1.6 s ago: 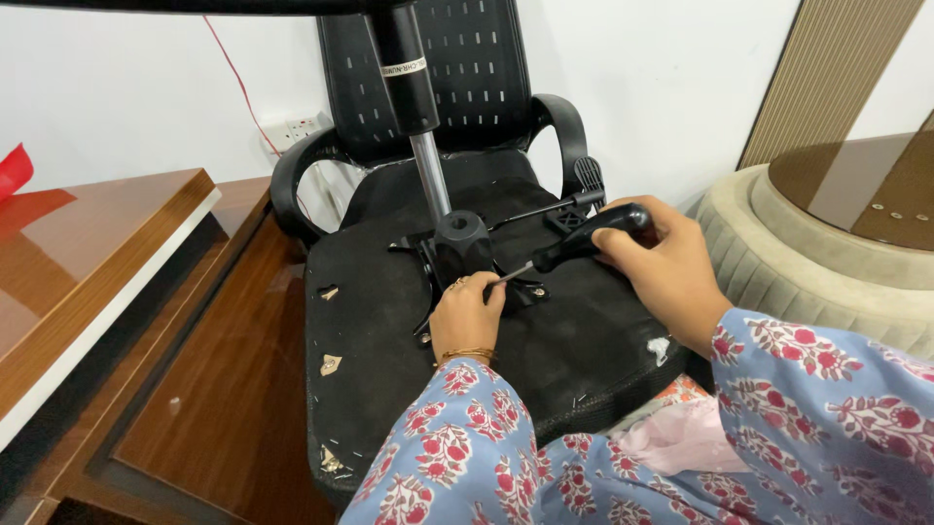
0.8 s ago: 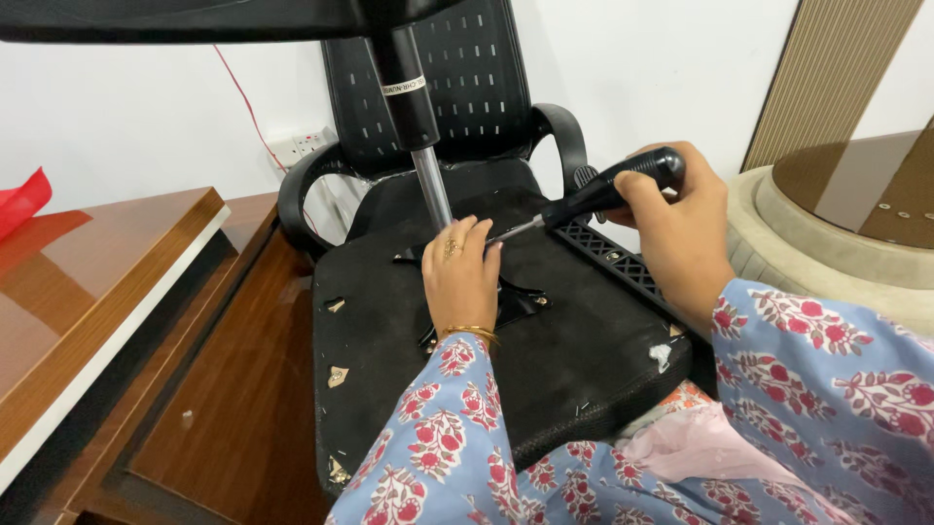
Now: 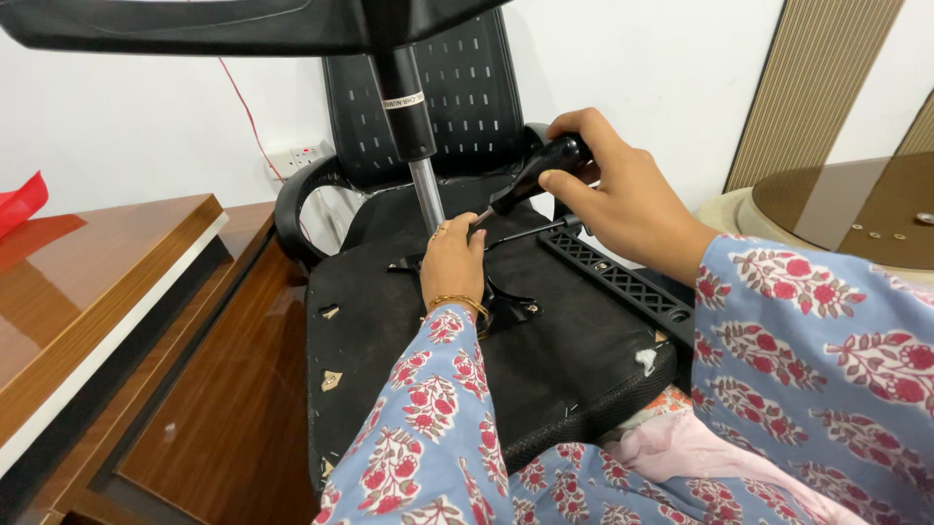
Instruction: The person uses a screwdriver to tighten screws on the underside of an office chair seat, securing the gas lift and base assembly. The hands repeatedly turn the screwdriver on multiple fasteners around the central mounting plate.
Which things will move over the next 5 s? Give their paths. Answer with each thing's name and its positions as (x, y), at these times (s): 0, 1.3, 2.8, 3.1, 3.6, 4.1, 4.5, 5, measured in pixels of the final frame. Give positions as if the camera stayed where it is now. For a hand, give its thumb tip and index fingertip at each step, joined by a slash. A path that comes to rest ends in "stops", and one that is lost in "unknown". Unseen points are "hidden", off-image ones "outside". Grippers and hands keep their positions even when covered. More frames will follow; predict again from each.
black-handled screwdriver: (531, 178) (494, 176) (527, 192) (529, 210) (508, 189) (510, 188) (505, 201) (540, 215)
left hand: (481, 229)/(471, 217) (468, 230)/(466, 208) (474, 234)/(472, 227) (475, 232)/(473, 226) (471, 230)/(470, 224) (475, 230)/(470, 227) (474, 227)/(471, 231) (473, 236)/(472, 236)
right hand: (543, 175)/(551, 133) (491, 189)/(502, 140) (539, 186)/(572, 155) (547, 193)/(548, 182) (512, 189)/(540, 147) (510, 183)/(528, 136) (530, 217)/(507, 176) (535, 227)/(552, 152)

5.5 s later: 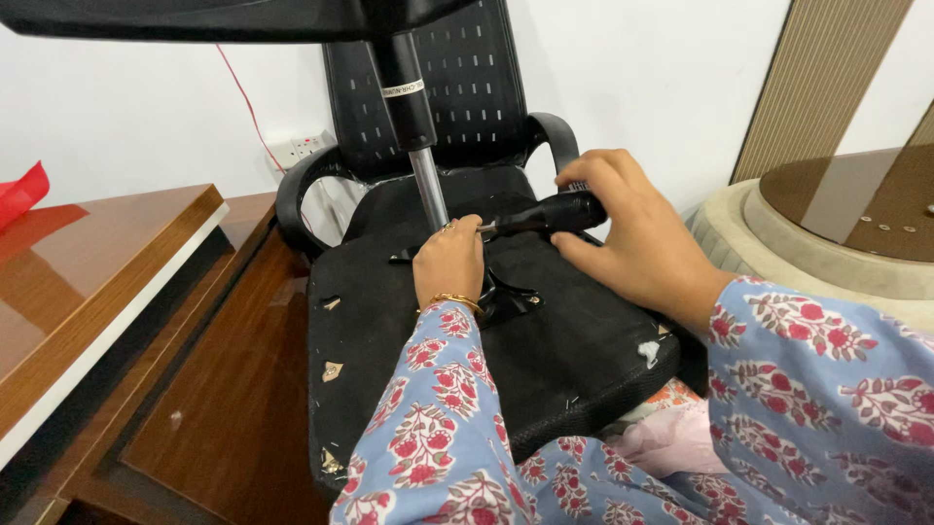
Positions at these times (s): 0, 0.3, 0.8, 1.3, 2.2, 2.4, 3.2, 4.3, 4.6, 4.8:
black-handled screwdriver: (543, 217) (550, 196) (514, 182) (541, 188) (538, 206) (548, 205) (546, 206) (622, 227) (598, 258) (525, 291)
left hand: (473, 226)/(473, 226) (478, 229)/(474, 228) (481, 224)/(470, 218) (483, 225)/(472, 223) (487, 225)/(474, 228) (487, 225)/(474, 232) (486, 227)/(474, 231) (538, 254)/(531, 251) (523, 297)/(520, 294) (468, 325)/(465, 318)
right hand: (563, 239)/(565, 182) (562, 212)/(582, 150) (534, 178)/(523, 132) (546, 193)/(564, 116) (557, 212)/(583, 177) (563, 203)/(600, 165) (572, 226)/(576, 181) (647, 193)/(658, 214) (618, 218)/(627, 237) (533, 266)/(549, 268)

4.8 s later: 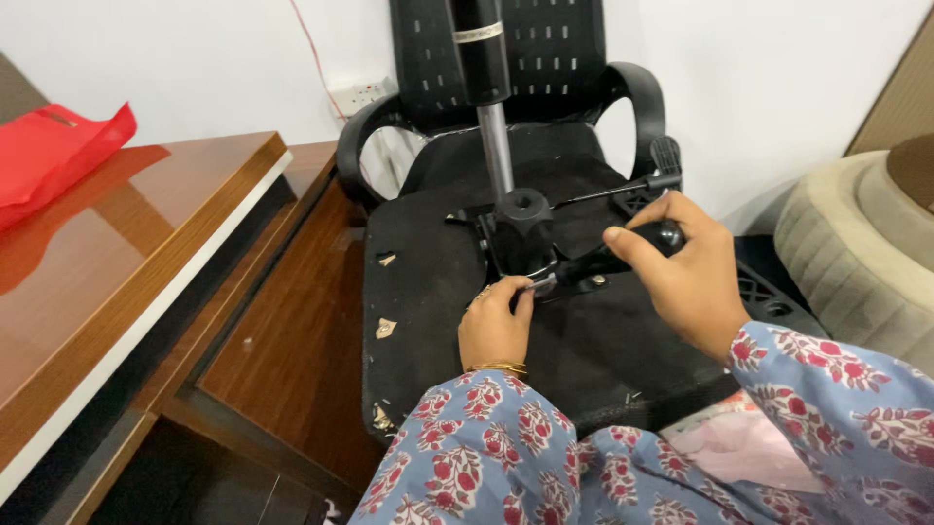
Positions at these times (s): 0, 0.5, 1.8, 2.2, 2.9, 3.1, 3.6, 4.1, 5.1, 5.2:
black-handled screwdriver: (601, 261) (425, 274) (360, 258) (346, 261) (392, 253) (395, 249) (373, 255) stops
left hand: (529, 289)/(525, 281) (398, 325)/(360, 300) (399, 299)/(400, 298) (401, 289)/(400, 290) stops
right hand: (614, 234)/(632, 238) (434, 269)/(456, 243) (330, 237)/(368, 205) (324, 223)/(344, 202) (399, 230)/(411, 215) (377, 206)/(429, 206) (355, 223)/(386, 207) (355, 220)/(370, 199) (372, 245)/(374, 208) (365, 250)/(379, 214)

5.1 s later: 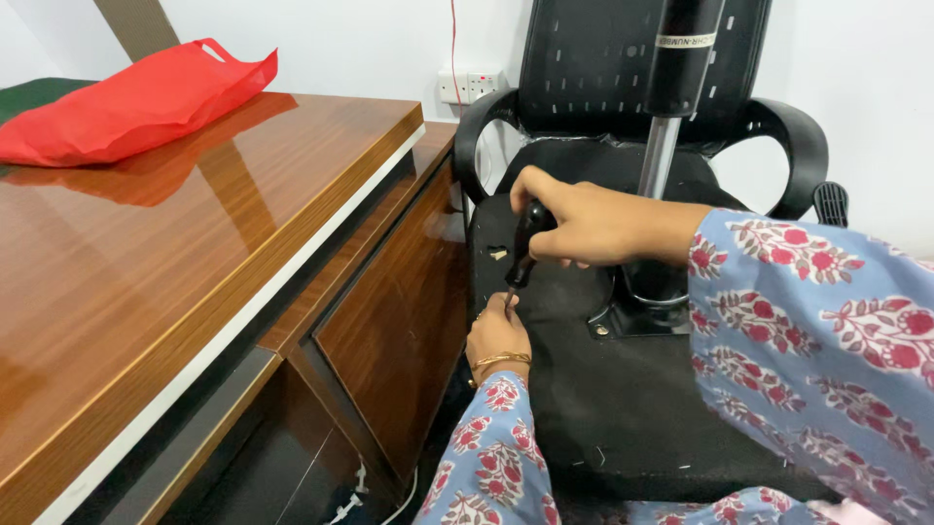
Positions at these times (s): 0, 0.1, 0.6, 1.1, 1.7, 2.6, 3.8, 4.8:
black-handled screwdriver: (524, 255) (519, 253) (539, 247) (540, 264) (517, 263) (552, 282) (553, 281) (581, 281)
right hand: (529, 250)/(529, 212) (519, 253)/(531, 219) (542, 243)/(552, 214) (560, 270)/(544, 229) (569, 285)/(533, 229) (554, 275)/(587, 242) (550, 287)/(579, 246) (576, 290)/(587, 230)

